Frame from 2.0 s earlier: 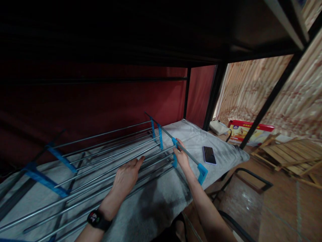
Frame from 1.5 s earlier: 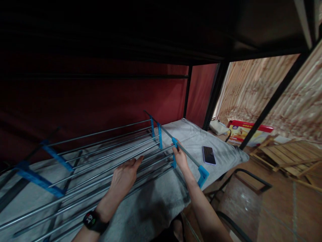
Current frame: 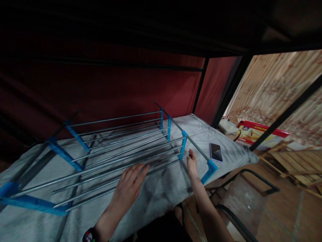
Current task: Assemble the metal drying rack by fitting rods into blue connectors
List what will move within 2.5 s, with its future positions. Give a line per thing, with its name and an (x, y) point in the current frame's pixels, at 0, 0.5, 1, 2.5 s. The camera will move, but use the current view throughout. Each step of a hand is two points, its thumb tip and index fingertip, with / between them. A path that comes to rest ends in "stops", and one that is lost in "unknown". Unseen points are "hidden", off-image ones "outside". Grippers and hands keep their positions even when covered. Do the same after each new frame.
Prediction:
left hand: (136, 179)/(148, 167) (126, 193)/(131, 183) (127, 184)/(132, 179) (128, 185)/(133, 180)
right hand: (187, 156)/(187, 149) (182, 164)/(179, 158) (182, 164)/(180, 161) (182, 165)/(180, 163)

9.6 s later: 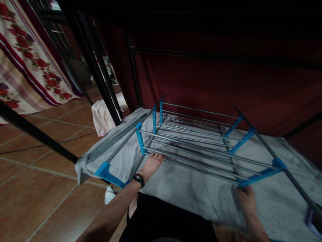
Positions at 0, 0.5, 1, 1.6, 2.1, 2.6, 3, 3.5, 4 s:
left hand: (159, 161)/(164, 159) (159, 162)/(164, 160) (158, 161)/(163, 158) (146, 160)/(147, 155) stops

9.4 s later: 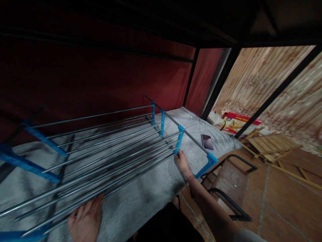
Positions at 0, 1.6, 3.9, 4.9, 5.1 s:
metal drying rack with blue connectors: (109, 156) (110, 155) (125, 156) stops
left hand: (98, 206)/(102, 195) (98, 205)/(102, 195) (101, 206)/(107, 194) outside/(69, 228) outside
right hand: (177, 156)/(175, 153) (176, 156)/(175, 154) (176, 158)/(177, 158) (178, 160)/(178, 154) (168, 171)/(165, 166)

